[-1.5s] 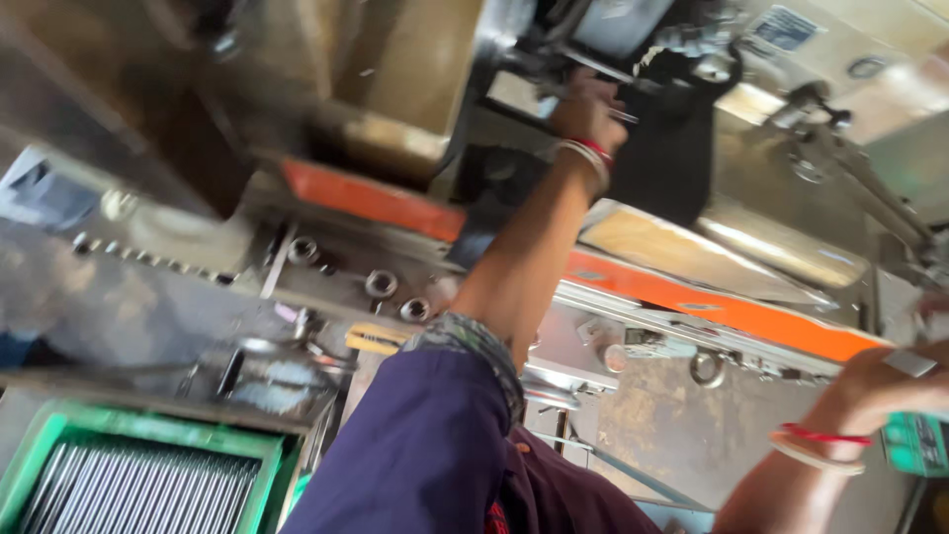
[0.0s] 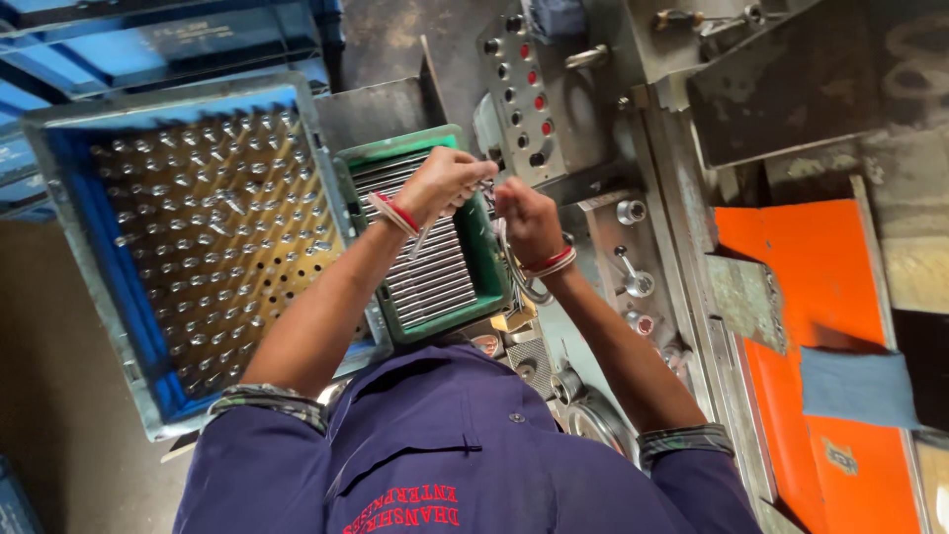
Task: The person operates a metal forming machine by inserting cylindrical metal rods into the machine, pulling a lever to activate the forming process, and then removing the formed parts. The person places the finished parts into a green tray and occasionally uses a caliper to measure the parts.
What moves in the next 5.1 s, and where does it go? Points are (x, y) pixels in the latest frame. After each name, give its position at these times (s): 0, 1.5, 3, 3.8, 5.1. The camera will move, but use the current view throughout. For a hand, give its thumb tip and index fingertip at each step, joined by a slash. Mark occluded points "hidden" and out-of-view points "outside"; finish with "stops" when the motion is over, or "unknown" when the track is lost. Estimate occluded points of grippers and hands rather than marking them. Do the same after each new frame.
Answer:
steel rod: hidden (400, 201) (424, 315) (453, 294) outside
small metal driving clamp: (477, 181) hidden (490, 272) (487, 212) hidden
small hex key: (491, 190) hidden (498, 301) hidden hidden
left hand: (494, 157)/(484, 180) (308, 233)/(289, 244) (496, 262)/(489, 282) (485, 204)/(493, 217) outside
right hand: (504, 186)/(509, 203) (388, 203)/(391, 192) (501, 327)/(506, 316) (550, 327)/(547, 355) outside

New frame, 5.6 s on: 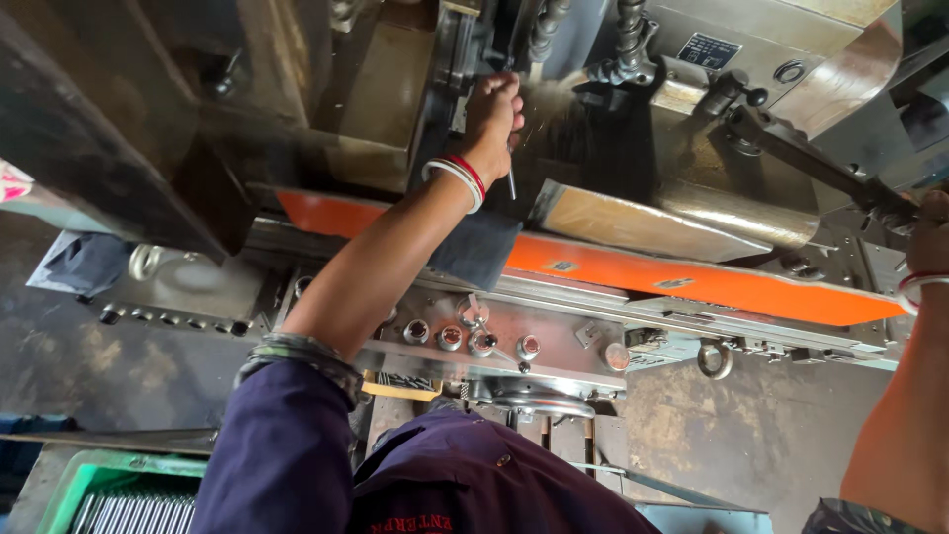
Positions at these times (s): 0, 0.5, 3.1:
steel rod: (509, 160) hidden (558, 140)
left hand: (520, 73)/(518, 74) (549, 131)/(548, 128) (542, 51)/(549, 64)

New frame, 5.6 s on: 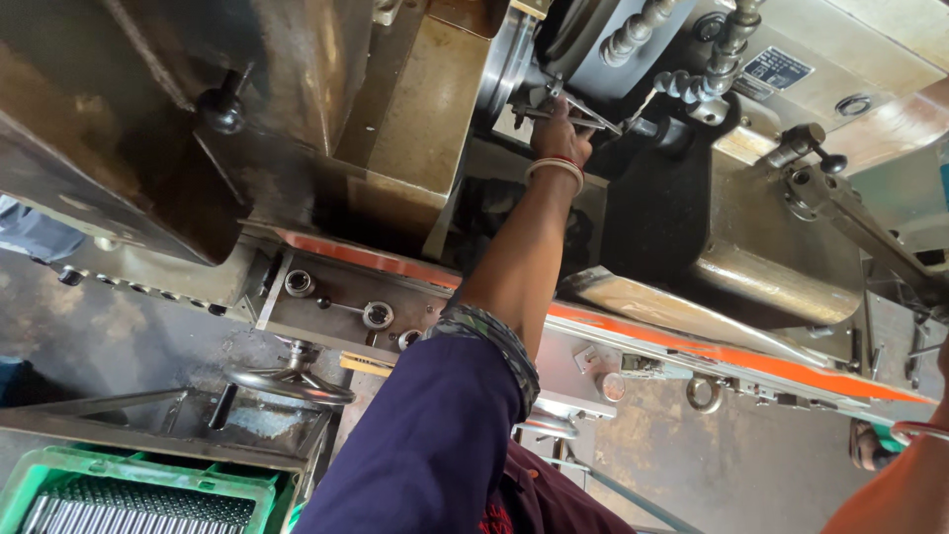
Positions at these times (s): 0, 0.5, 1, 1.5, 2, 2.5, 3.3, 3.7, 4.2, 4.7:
steel rod: (564, 119) (570, 116) (441, 217) (276, 346) (57, 517) outside hidden hidden hidden hidden
small metal driving clamp: (519, 114) (523, 116) (399, 210) (235, 335) (8, 507) outside hidden hidden outside outside
small hex key: hidden hidden hidden hidden (54, 496) outside outside hidden hidden hidden
left hand: (558, 78)/(557, 74) (558, 74)/(557, 67) (660, 121)/(660, 125) (134, 314)/(133, 302) (4, 471)/(53, 479) outside outside outside outside outside

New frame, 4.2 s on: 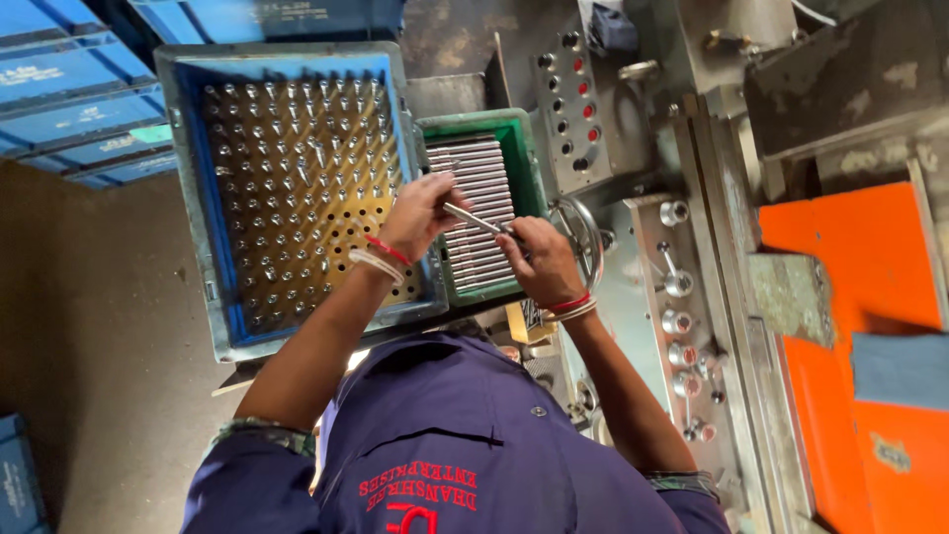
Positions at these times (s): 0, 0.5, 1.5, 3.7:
steel rod: (473, 220) (530, 217) (544, 262) hidden
small metal driving clamp: (443, 205) (538, 205) (566, 237) hidden
left hand: (449, 176)/(454, 191) (565, 205)/(560, 204) (585, 234)/(560, 261) outside
right hand: (502, 236)/(511, 235) (541, 278)/(555, 271) (573, 283)/(571, 310) outside

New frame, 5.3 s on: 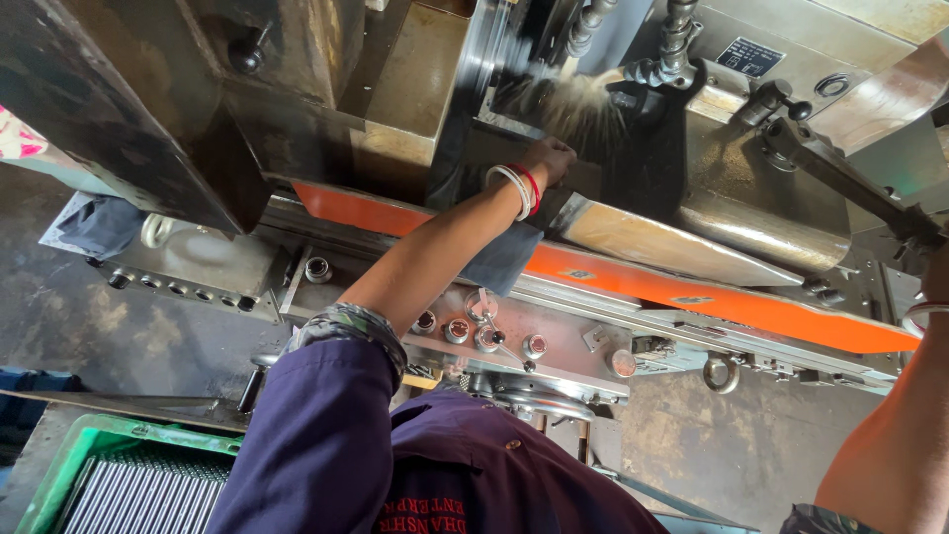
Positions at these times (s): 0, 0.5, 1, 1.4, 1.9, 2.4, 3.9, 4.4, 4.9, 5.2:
steel rod: hidden (573, 84) (588, 89) (590, 90) (581, 86) (576, 85) (560, 105) (558, 98) stops
steel rod: hidden hidden (589, 138) (583, 140) (578, 142) (576, 137) (575, 92) (575, 85) stops
small metal driving clamp: hidden hidden hidden hidden (543, 73) (538, 74) (517, 108) (513, 100) stops
left hand: (589, 144)/(586, 146) (602, 74)/(596, 87) (583, 37)/(594, 58) (573, 44)/(578, 58) (570, 46)/(577, 65) (544, 32)/(550, 40) (541, 68)/(545, 65) (537, 60)/(544, 55) stops

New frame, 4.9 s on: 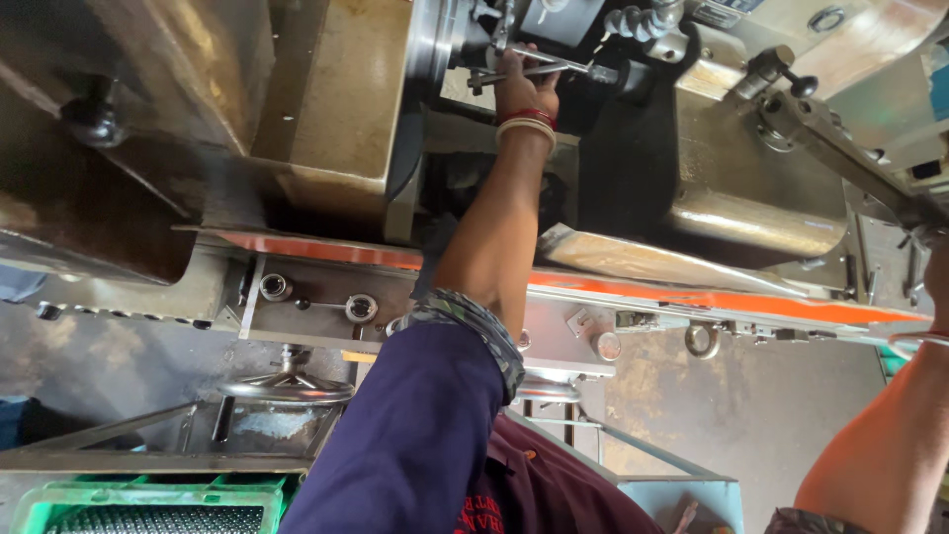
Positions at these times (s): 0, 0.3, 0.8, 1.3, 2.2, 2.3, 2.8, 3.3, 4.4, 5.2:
steel rod: (528, 73) (525, 73) hidden hidden (153, 499) (143, 513) hidden hidden hidden hidden
small metal driving clamp: (479, 82) (477, 80) (360, 143) (119, 271) (80, 487) (69, 507) outside hidden outside outside
small hex key: hidden hidden hidden hidden (142, 447) (133, 465) outside outside hidden hidden
left hand: (498, 30)/(509, 19) (496, 31)/(502, 18) (575, 67)/(577, 44) (163, 269)/(163, 260) (82, 449)/(104, 467) (77, 463)/(103, 478) outside outside outside outside
right hand: (919, 238)/(924, 235) (916, 250)/(923, 246) (721, 313)/(724, 297) (301, 349)/(282, 302) (159, 430)/(163, 455) (152, 446)/(157, 460) outside outside outside outside

